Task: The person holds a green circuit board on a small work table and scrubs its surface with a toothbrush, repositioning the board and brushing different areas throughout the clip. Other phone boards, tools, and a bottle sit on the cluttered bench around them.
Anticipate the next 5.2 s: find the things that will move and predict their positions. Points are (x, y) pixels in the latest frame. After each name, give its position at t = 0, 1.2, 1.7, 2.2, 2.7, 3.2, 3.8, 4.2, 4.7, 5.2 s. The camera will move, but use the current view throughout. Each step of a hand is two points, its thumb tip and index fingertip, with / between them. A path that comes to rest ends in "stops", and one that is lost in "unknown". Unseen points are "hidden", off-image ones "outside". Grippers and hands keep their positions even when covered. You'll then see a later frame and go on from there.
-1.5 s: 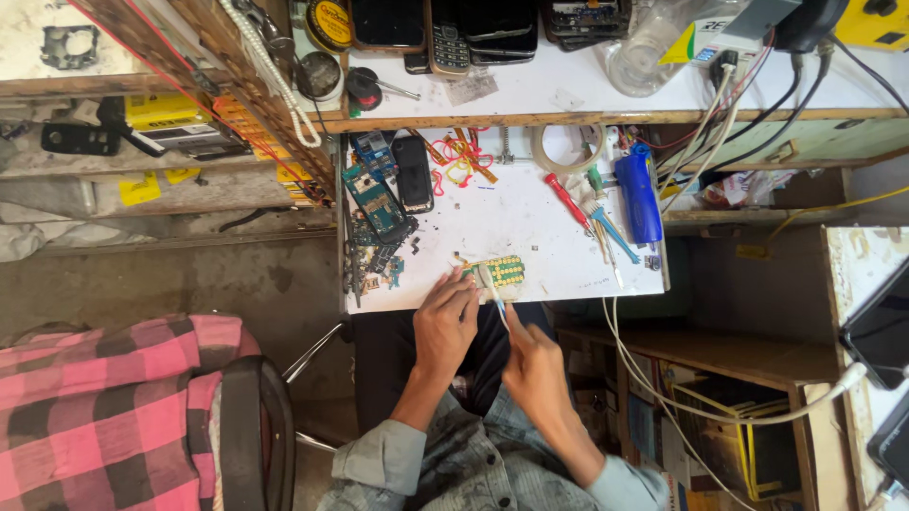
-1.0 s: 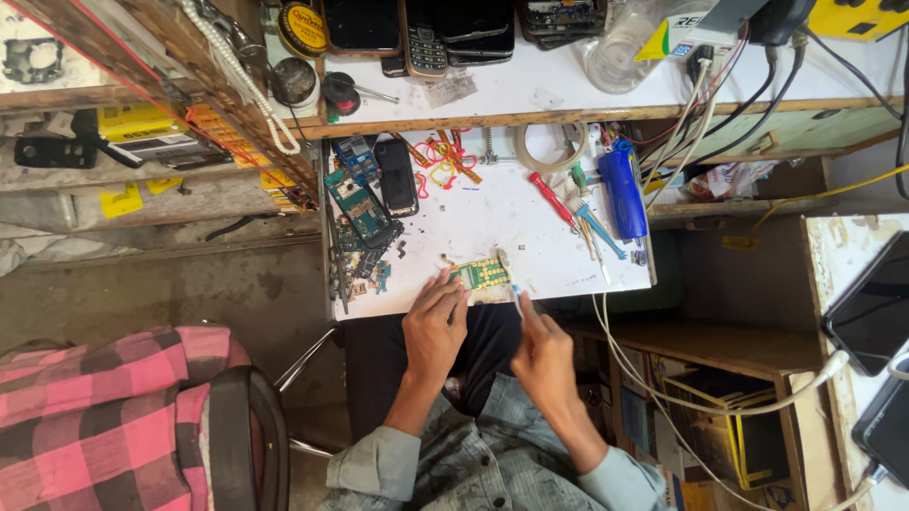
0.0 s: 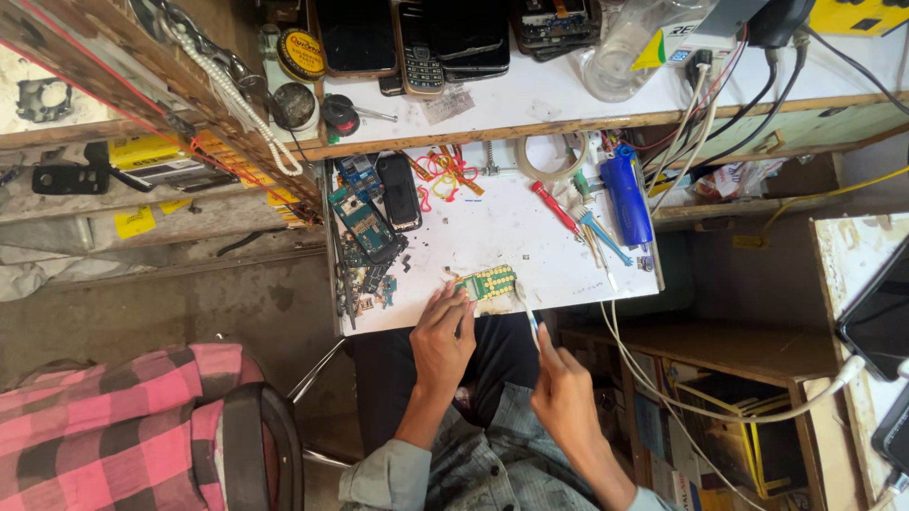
green circuit board: (486, 284) (488, 284) (489, 278) (486, 279) (478, 276) (463, 288) stops
blue and white toothbrush: (533, 321) (535, 317) (494, 314) (492, 304) (521, 290) (521, 323) (487, 303) (491, 312) (482, 308) (483, 310)
left hand: (469, 302)/(466, 296) (469, 303)/(467, 300) (471, 301)/(468, 297) (469, 325)/(471, 300) (458, 303)/(459, 287) (458, 297)/(452, 268) (471, 302)/(461, 287) (473, 304)/(464, 292) (468, 313)/(464, 300) (475, 315)/(468, 300)
right hand: (546, 369)/(542, 326) (552, 363)/(546, 322) (523, 360)/(509, 313) (503, 333)/(494, 314) (539, 310)/(527, 284) (528, 337)/(519, 308) (510, 346)/(497, 301) (518, 362)/(504, 314) (506, 351)/(492, 308) (515, 343)/(492, 308)

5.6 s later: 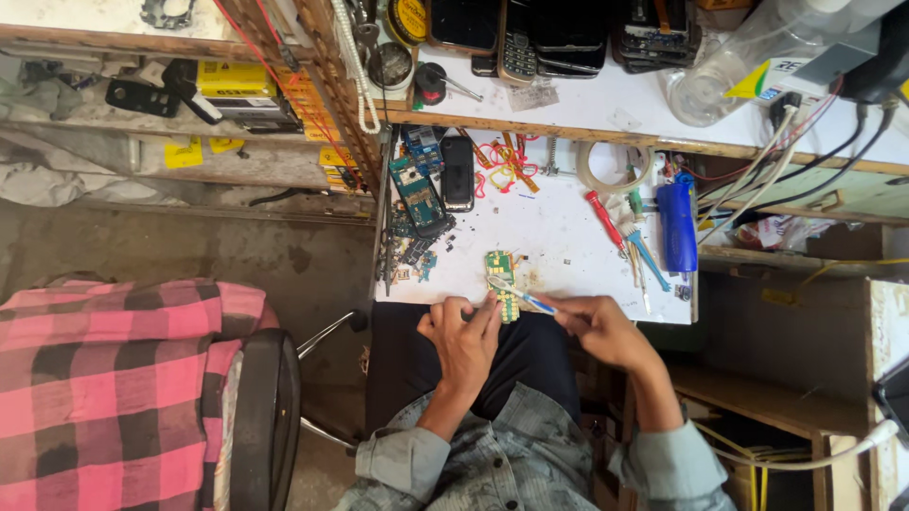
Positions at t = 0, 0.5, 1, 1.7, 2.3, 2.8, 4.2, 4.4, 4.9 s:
blue and white toothbrush: (534, 301) (538, 283) (559, 275) (543, 299) (538, 300) (554, 300) (552, 285) (563, 285) (578, 277)
left hand: (501, 310)/(495, 297) (500, 307)/(497, 294) (500, 307)/(497, 293) (498, 313)/(498, 274) (503, 310)/(495, 296) (504, 310)/(495, 295) (502, 306)/(494, 295) (501, 306)/(493, 296) (510, 338)/(489, 300)
right hand: (556, 313)/(540, 290) (558, 300)/(544, 286) (580, 290)/(566, 274) (564, 317)/(553, 302) (557, 312)/(544, 298) (569, 310)/(559, 298) (572, 301)/(567, 281) (579, 304)/(574, 284) (589, 301)/(588, 277)

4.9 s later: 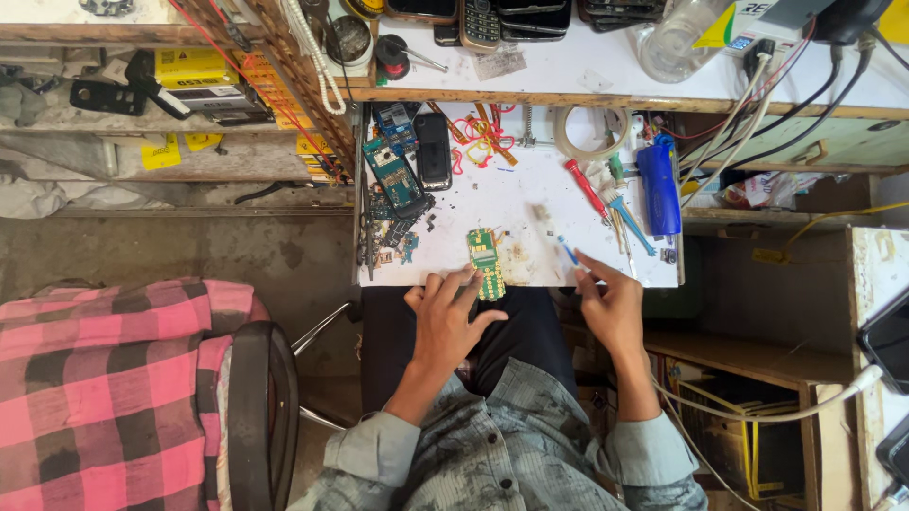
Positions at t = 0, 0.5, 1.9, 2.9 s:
green circuit board: (486, 264) (496, 258) (494, 252) (498, 247)
blue and white toothbrush: (567, 250) (557, 259) (541, 283) (498, 276)
left hand: (501, 316)/(478, 279) (499, 295)/(496, 273) (479, 262)/(479, 247) (474, 260)/(476, 245)
right hand: (579, 273)/(577, 250) (570, 288)/(570, 265) (551, 307)/(552, 281) (513, 307)/(508, 279)

